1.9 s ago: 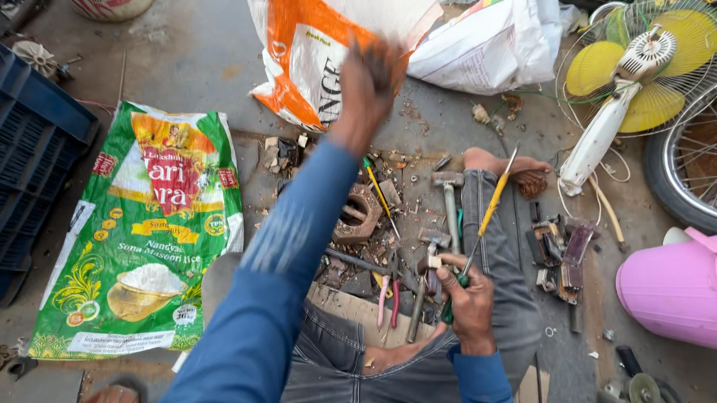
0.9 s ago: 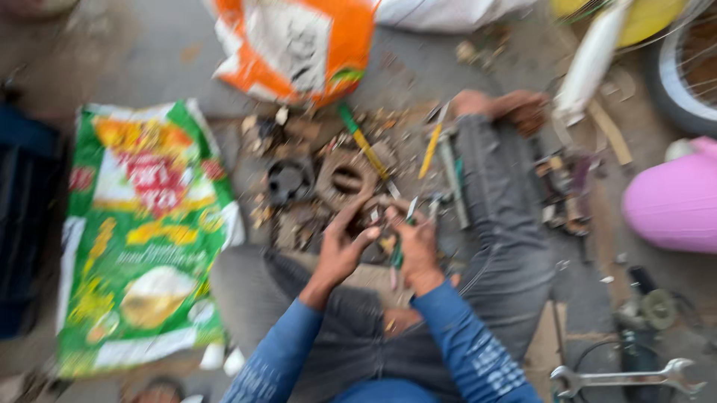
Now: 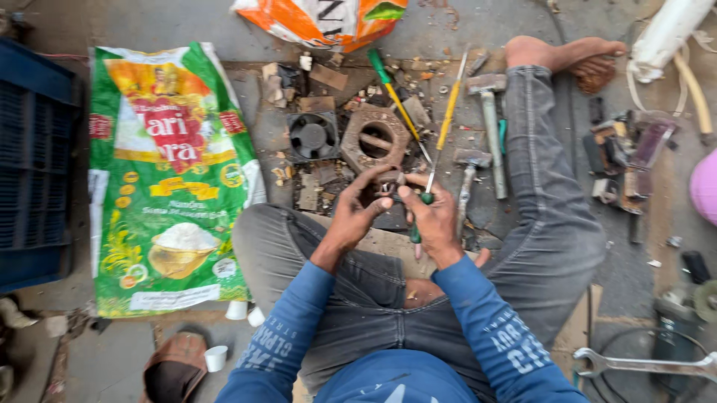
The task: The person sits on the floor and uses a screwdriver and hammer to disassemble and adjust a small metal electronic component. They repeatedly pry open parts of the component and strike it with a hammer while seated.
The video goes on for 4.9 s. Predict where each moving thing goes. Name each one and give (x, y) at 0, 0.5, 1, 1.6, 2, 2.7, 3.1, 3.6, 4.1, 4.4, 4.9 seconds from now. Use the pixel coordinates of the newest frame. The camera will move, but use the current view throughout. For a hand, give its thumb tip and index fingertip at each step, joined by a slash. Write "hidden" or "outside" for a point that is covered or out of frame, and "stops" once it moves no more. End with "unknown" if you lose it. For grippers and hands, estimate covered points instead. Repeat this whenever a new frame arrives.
long screwdriver with yellow sleeve and green handle: (438, 151) (404, 164) (400, 229) (391, 243) (376, 243) (377, 227) (388, 240) (390, 243) (375, 249) (371, 254) (374, 255)
small brown electrical component: (388, 188) (350, 182) (333, 181) (333, 185) (329, 183) (333, 181) (338, 174) (339, 171) (328, 167) stops
left hand: (394, 204)/(390, 167) (331, 168)/(359, 166) (304, 165)/(334, 168) (314, 164)/(332, 166) (306, 165)/(323, 170) (309, 162)/(324, 166) (318, 151)/(333, 155) (312, 151)/(337, 155) (299, 150)/(323, 153) (296, 149)/(316, 155) (292, 145)/(313, 153)
right hand: (401, 191)/(402, 179) (401, 220)/(404, 203) (434, 274)/(427, 243) (424, 284)/(417, 259) (406, 287)/(398, 263) (399, 277)/(392, 248) (417, 291)/(410, 259) (422, 295)/(412, 265) (402, 297)/(392, 266) (396, 305)/(388, 272) (407, 305)/(392, 274)

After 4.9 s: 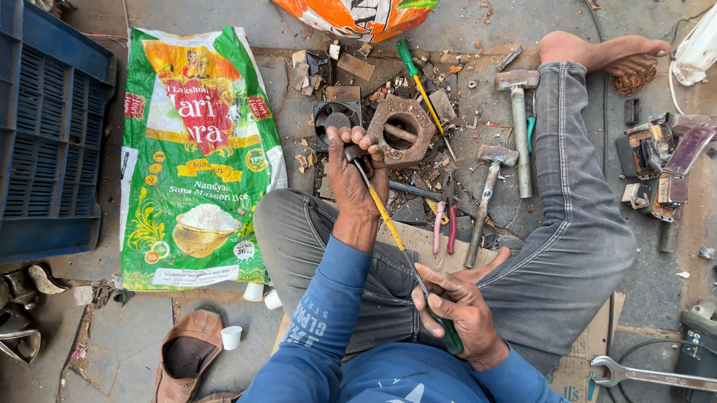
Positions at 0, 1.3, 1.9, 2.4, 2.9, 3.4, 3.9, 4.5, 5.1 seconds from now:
long screwdriver with yellow sleeve and green handle: (401, 246) (388, 247) (391, 248) (389, 248) (400, 238) (401, 246) (386, 251) (401, 241) (389, 250)
small brown electrical component: (355, 153) (346, 150) (349, 153) (356, 160) (357, 158) (360, 164) (353, 167) (361, 162) (362, 171)
left hand: (325, 132)/(345, 141) (307, 125)/(335, 136) (320, 130)/(342, 141) (327, 137)/(348, 149) (327, 136)/(348, 145) (346, 137)/(361, 152) (327, 143)/(347, 154) (337, 135)/(354, 145) (340, 145)/(357, 154)
right hand: (433, 298)/(419, 266) (417, 286)/(389, 262) (412, 291)/(399, 252) (403, 288)/(394, 256) (415, 269)/(413, 239) (418, 280)/(413, 248) (394, 283)/(386, 258) (412, 273)/(411, 249) (399, 284)/(395, 259)

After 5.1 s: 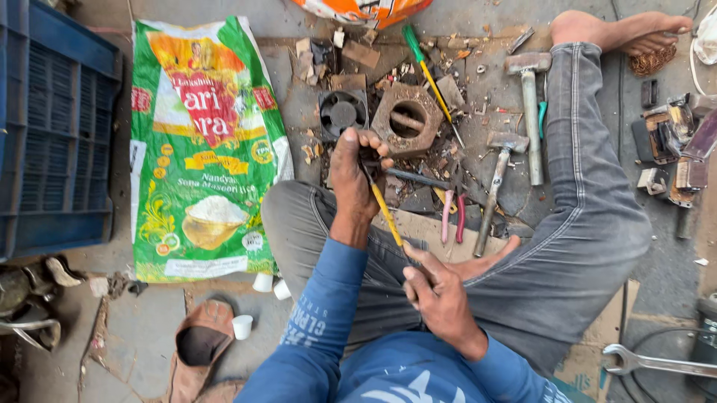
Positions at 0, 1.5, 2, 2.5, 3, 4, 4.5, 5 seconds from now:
long screwdriver with yellow sleeve and green handle: (397, 238) (416, 153) (454, 122) (458, 110) (464, 108) (492, 103) (504, 97) (487, 116)
small brown electrical component: (369, 159) (398, 185) (417, 172) (419, 174) (424, 167) (441, 155) (450, 149) (452, 146)
left hand: (346, 133)/(363, 143) (378, 174)/(410, 140) (393, 151)/(417, 144) (394, 146)/(432, 133) (406, 142)/(439, 131) (408, 138)/(439, 122) (422, 141)/(444, 135) (438, 141)/(441, 129)
right hand: (407, 272)/(403, 247) (408, 198)/(419, 177) (404, 187)/(430, 167) (412, 191)/(430, 161) (419, 187)/(432, 151) (444, 171)/(455, 147) (450, 163)/(460, 137) (451, 162)/(467, 138)

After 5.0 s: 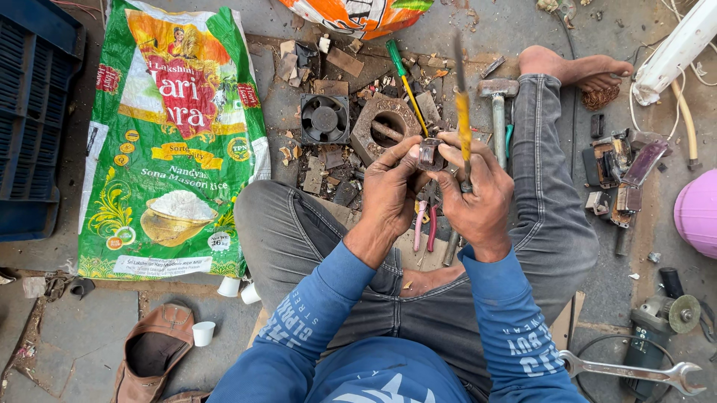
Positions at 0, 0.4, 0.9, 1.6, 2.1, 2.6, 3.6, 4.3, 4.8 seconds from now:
long screwdriver with yellow sleeve and green handle: (464, 129) (506, 194) (561, 166) (558, 182) (476, 139) (464, 149) (465, 166) (432, 135) (469, 134)
small brown electrical component: (429, 156) (438, 164) (479, 173) (489, 200) (412, 171) (401, 160) (416, 154) (432, 178) (437, 172)
left hand: (415, 150)/(419, 139) (407, 133)/(413, 126) (394, 140)/(408, 141) outside (390, 144)/(433, 144) (376, 139)/(404, 135) (381, 141)/(409, 130) (417, 152)/(438, 148) (418, 164)/(440, 148)
right hand: (429, 169)/(445, 148) (431, 179)/(455, 167) (476, 187)/(491, 164) (479, 208)/(493, 185) (432, 175)/(419, 162) (422, 180)/(430, 166) (421, 198)/(434, 187) (447, 180)/(451, 171) (453, 173)/(459, 171)

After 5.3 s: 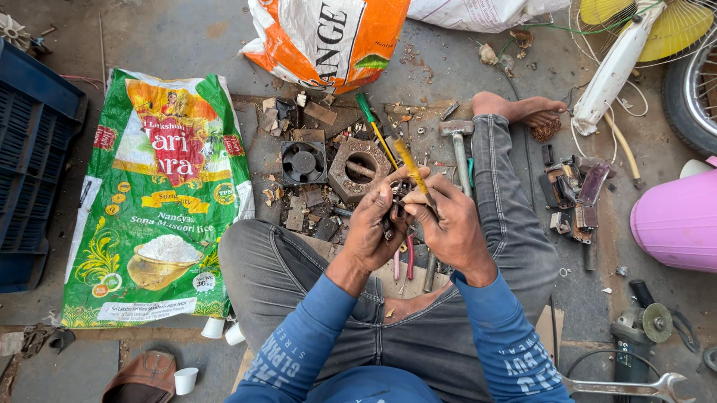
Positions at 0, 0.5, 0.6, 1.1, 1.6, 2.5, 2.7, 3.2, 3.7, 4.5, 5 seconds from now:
long screwdriver with yellow sleeve and green handle: (414, 174) (393, 195) (405, 175) (417, 173) (399, 180) (391, 181) (388, 193) (407, 175) (434, 165) (481, 191) (479, 182)
small brown electrical component: (400, 195) (390, 211) (391, 203) (388, 198) (400, 211) (402, 216) (400, 218) (401, 222) (405, 214) (447, 228) (450, 218)
small dark component fragment: hidden hidden hidden (378, 226) (374, 237) hidden hidden hidden (367, 235) (377, 42) hidden
left hand: (384, 182)/(410, 166) (391, 189)/(412, 180) (380, 177)/(408, 168) (365, 177)/(399, 170) (378, 188)/(407, 191) (389, 202)/(404, 191) (391, 202)/(407, 197) (390, 208)/(411, 195) (376, 211)/(398, 203) (367, 6)/outside outside
right hand: (405, 208)/(409, 198) (396, 214)/(398, 210) (395, 212)/(399, 206) (401, 210)/(401, 191) (415, 222)/(407, 187) (407, 233)/(399, 197) (407, 235)/(398, 200) (404, 239)/(399, 203) (412, 227)/(412, 194) (442, 244)/(447, 216) (441, 231)/(446, 204)

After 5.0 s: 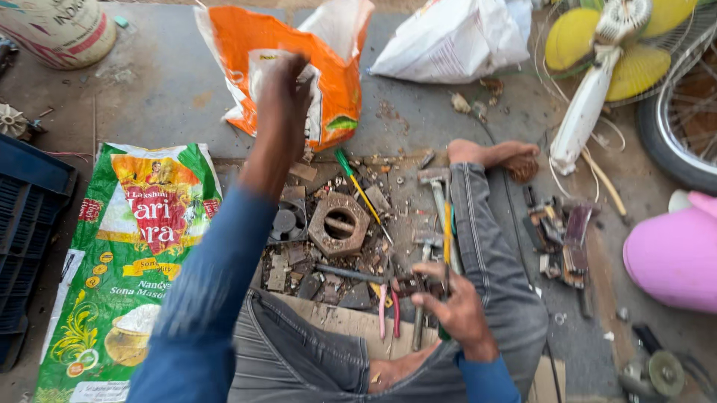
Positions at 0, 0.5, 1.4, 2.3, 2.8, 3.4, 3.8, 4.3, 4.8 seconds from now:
long screwdriver with yellow sleeve and green handle: (447, 246) (413, 241) (385, 264) (383, 279) (397, 317) (399, 324) (396, 334) (388, 334) (381, 338)
small brown electrical component: (420, 285) (360, 269) (359, 274) (334, 255) (320, 250) (326, 250) (321, 250) (321, 253) (319, 257)
left hand: (315, 67)/(307, 53) (337, 273)/(359, 245) (336, 264)/(362, 255) (314, 240)/(335, 238) (295, 235)/(320, 231) (304, 236)/(324, 231) (300, 230)/(319, 227) (300, 234)/(324, 224) (303, 239)/(325, 225)
right hand: (412, 300)/(416, 269) (349, 286)/(372, 252) (371, 287)/(377, 280) (408, 349)/(402, 306) (431, 372)/(416, 329) (429, 381)/(414, 337) (427, 390)/(411, 343) (420, 390)/(404, 343) (408, 389)/(395, 347)

